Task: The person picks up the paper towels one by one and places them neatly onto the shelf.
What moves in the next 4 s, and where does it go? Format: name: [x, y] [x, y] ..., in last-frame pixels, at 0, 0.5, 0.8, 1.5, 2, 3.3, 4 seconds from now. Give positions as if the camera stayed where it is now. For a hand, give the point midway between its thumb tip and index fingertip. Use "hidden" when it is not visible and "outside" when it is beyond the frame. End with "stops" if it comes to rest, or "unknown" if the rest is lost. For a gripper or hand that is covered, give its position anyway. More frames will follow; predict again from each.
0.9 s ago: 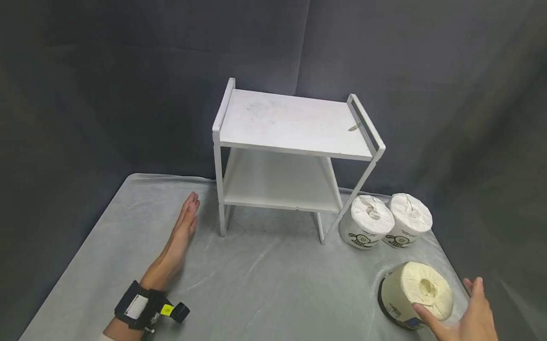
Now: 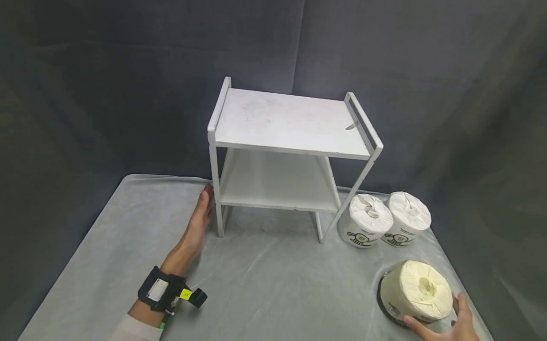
cream-wrapped paper roll with brown base: [415, 294] [413, 293] [413, 290] [411, 291] [410, 287] [379, 268] [353, 248]
right hand: [426, 294] [412, 288] [406, 284] [406, 284] [405, 283] [384, 261] [359, 242]

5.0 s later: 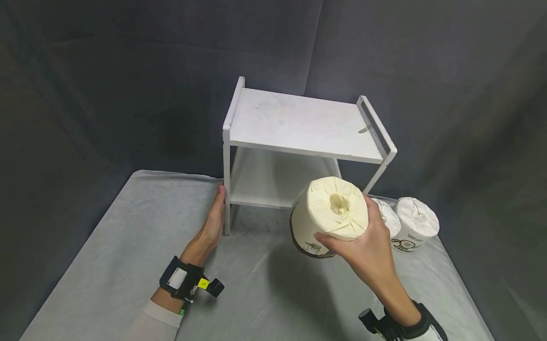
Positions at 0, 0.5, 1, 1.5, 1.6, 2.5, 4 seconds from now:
cream-wrapped paper roll with brown base: [329, 217] [320, 201] [312, 189] [304, 185] [303, 185] [287, 176] [258, 168]
right hand: [334, 211] [328, 192] [315, 182] [307, 177] [305, 177] [294, 158] [264, 148]

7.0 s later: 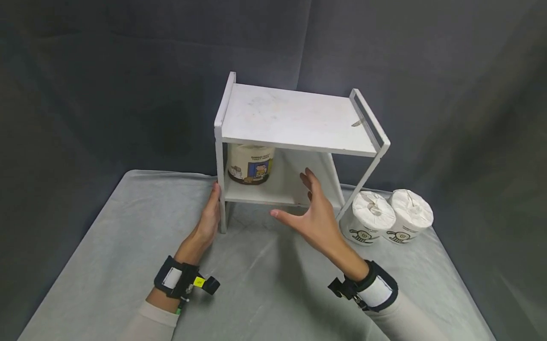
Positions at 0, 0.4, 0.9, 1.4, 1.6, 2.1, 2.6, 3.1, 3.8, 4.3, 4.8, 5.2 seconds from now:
right hand: [289, 187] [301, 202] [319, 216] [348, 224] [363, 227] [383, 232] [388, 232] [386, 231] [375, 224] [368, 219] [365, 215] [369, 212]

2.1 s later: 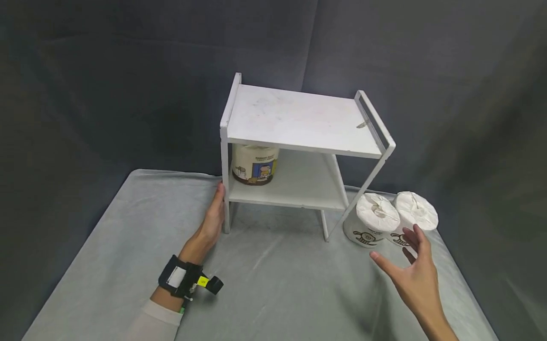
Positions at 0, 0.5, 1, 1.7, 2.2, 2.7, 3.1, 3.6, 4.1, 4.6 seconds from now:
right hand: [387, 234] [392, 234] [391, 233] [379, 226] [372, 221] [369, 216] [373, 214] [366, 211] stops

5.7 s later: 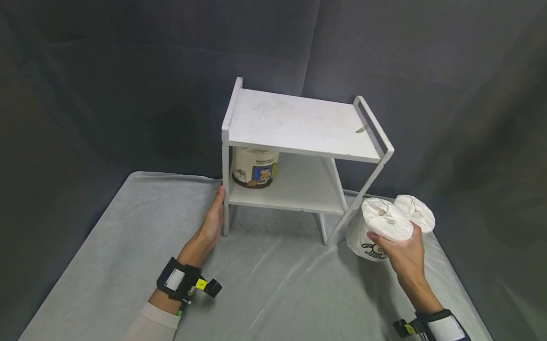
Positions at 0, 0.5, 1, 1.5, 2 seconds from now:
white-wrapped paper roll with cartoon print: [379, 229] [381, 237] [376, 241] [371, 232] [365, 220]
right hand: [380, 224] [381, 231] [380, 237] [377, 230] [370, 217]

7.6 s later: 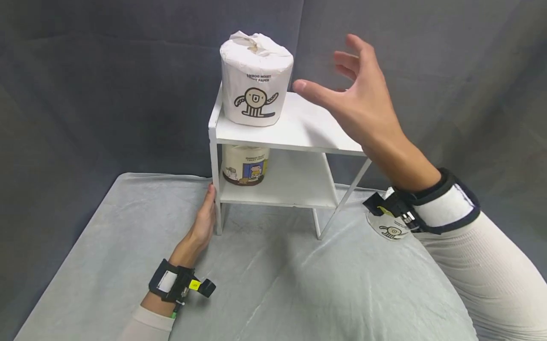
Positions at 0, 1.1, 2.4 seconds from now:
right hand: [321, 66] [415, 94] [448, 184]

